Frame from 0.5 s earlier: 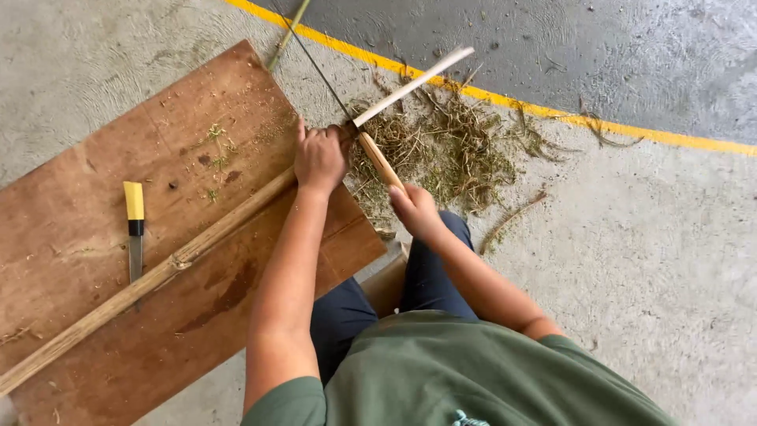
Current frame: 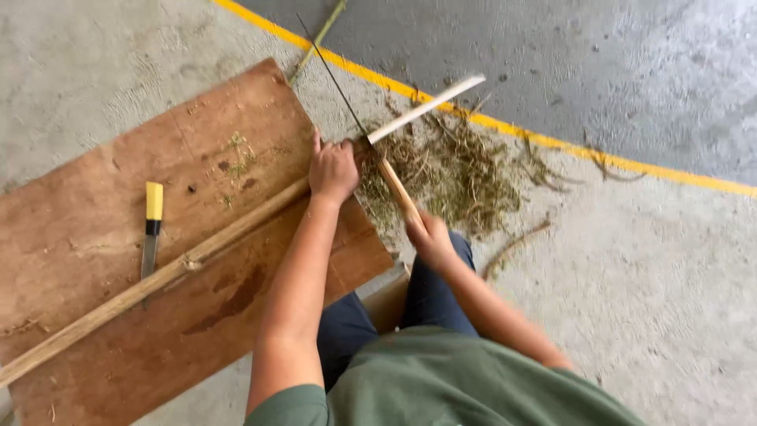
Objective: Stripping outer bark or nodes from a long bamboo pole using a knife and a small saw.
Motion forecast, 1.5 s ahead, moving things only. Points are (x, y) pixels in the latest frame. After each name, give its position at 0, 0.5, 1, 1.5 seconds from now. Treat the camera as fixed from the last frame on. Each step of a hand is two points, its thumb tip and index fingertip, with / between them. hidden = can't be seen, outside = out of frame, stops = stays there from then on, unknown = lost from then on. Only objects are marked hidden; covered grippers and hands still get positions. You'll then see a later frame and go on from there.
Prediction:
small hand saw with wooden handle: (371, 146) (383, 163) (383, 158) (364, 115)
right hand: (407, 215)/(411, 231) (421, 243)/(423, 256) (414, 234)/(412, 248) (395, 185)/(397, 206)

